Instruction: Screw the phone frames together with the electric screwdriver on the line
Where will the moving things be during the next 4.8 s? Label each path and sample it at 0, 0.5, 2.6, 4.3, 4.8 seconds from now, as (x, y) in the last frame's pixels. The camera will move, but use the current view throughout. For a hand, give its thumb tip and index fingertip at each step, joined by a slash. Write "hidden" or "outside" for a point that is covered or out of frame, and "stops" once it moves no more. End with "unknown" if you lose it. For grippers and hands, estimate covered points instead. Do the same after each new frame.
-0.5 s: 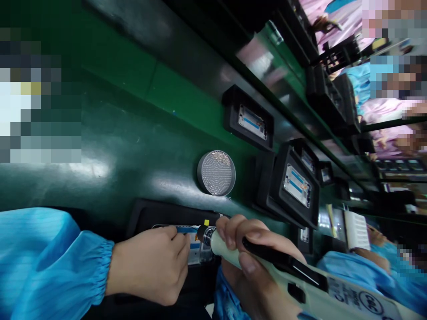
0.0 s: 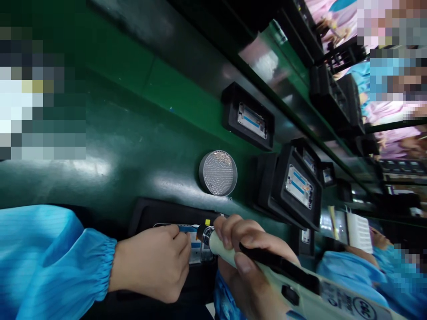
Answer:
white electric screwdriver: (297, 280) (400, 316) (354, 247) (338, 229) outside
phone frame with blue strips: (183, 244) (198, 250) hidden outside outside
black tray: (249, 117) (249, 117) (249, 117) (219, 92) (192, 164)
phone frame with blue strips: (252, 120) (252, 120) (252, 120) (237, 92) (215, 168)
left hand: (187, 265)/(183, 256) (186, 261)/(197, 242) unknown
right hand: (238, 251)/(247, 247) (322, 270)/(347, 263) (328, 246)/(315, 237) (318, 223)/(308, 202) outside

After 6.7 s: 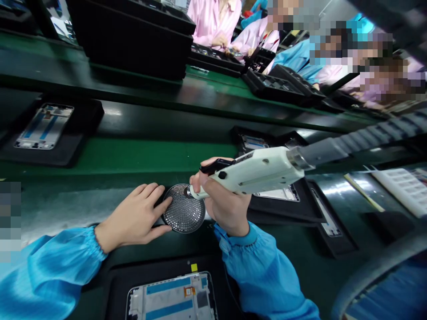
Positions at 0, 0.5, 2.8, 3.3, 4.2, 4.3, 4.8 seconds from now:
white electric screwdriver: (250, 174) (249, 174) (221, 180) outside outside outside outside
right hand: (201, 176)/(206, 166) (201, 177)/(207, 165) (180, 184)/(186, 176) (240, 299)/(245, 274) (193, 306)/(188, 289) (191, 307)/(188, 291) (187, 303)/(186, 296)

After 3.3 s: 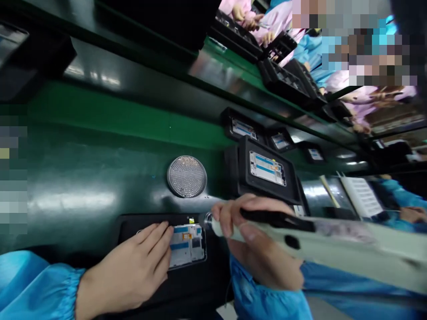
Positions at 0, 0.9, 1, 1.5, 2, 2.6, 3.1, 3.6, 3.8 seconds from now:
white electric screwdriver: (314, 240) (231, 248) (231, 248) (231, 247) (383, 258) (402, 256) (407, 256) (399, 250) (396, 249)
phone frame with blue strips: (172, 246) (171, 248) (171, 248) (171, 248) (176, 249) (205, 300) (208, 306) (205, 304) (208, 307)
left hand: (170, 271)/(172, 245) (170, 269)/(175, 247) (171, 269)/(175, 247) (175, 268)/(176, 241) (161, 258)/(177, 233) (179, 314)/(189, 291) outside/(194, 297) outside/(198, 296) (180, 319)/(202, 295)
right hand: (245, 224)/(256, 205) (199, 235)/(200, 221) (197, 236)/(199, 223) (194, 235)/(195, 228) (300, 219)/(313, 212) (306, 220)/(327, 220) (306, 221)/(317, 225) (305, 220)/(314, 219) (305, 220)/(314, 217)

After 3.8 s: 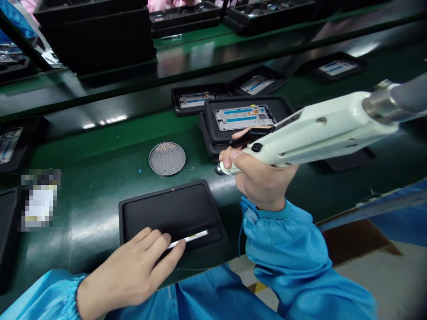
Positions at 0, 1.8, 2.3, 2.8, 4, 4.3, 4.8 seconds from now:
white electric screwdriver: (304, 135) hidden (267, 148) hidden (278, 127) (286, 113) (174, 115)
phone frame with blue strips: (176, 242) (74, 133) stops
black tray: (199, 99) (199, 99) (199, 99) (199, 99) hidden hidden (169, 225)
phone frame with blue strips: (196, 100) (196, 100) (196, 100) (196, 100) hidden hidden (181, 236)
left hand: (166, 257)/(183, 240) (105, 118)/(106, 118) unknown

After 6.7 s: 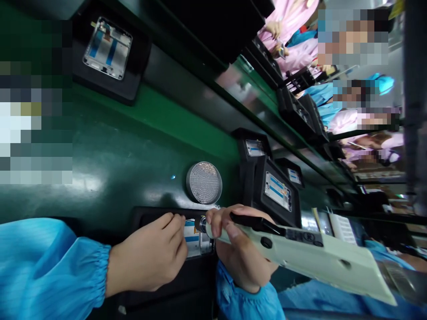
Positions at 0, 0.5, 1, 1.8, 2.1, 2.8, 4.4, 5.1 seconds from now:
white electric screwdriver: (297, 251) (287, 249) (395, 255) outside outside outside hidden (390, 213)
black tray: (170, 260) (170, 260) (170, 260) (170, 260) (170, 260) (170, 260) (173, 91) (158, 89)
phone frame with blue strips: (183, 238) (183, 238) (196, 243) (211, 280) (206, 279) (200, 277) (173, 82) (158, 84)
black tray: (253, 146) (253, 146) (253, 146) (253, 146) (253, 146) (253, 146) (253, 146) (222, 119)
phone frame with blue strips: (254, 148) (254, 148) (254, 148) (254, 148) (254, 148) (254, 148) (254, 148) (215, 117)
left hand: (183, 261)/(185, 234) (186, 261)/(186, 234) (189, 261)/(198, 242) (201, 307)/(213, 288) (196, 299)/(217, 286) (193, 297)/(219, 283) (172, 84)/(163, 74) (225, 142)/(224, 132)
right hand: (233, 223)/(240, 213) (223, 221)/(230, 218) (321, 219)/(354, 213) (395, 243)/outside (383, 238)/(418, 232) (383, 233)/(412, 229) unknown

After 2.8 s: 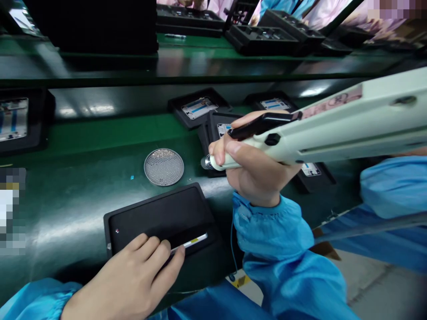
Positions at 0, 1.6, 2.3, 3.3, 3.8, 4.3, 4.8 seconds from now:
white electric screwdriver: (320, 132) hidden (276, 111) (274, 122) (178, 131) (167, 135) (177, 125)
black tray: (161, 231) (114, 116) (106, 122) stops
phone frame with blue strips: (175, 248) (109, 111) (103, 118) stops
black tray: (199, 107) (199, 107) (180, 102) (168, 241) stops
phone frame with blue strips: (199, 108) (199, 108) (182, 98) (165, 247) (163, 237) stops
left hand: (159, 264)/(183, 246) (98, 116)/(90, 114) (175, 126)/(170, 120) (165, 265)/(163, 255) (164, 241)/(165, 230) (167, 241)/(168, 232) (170, 257)/(168, 231)

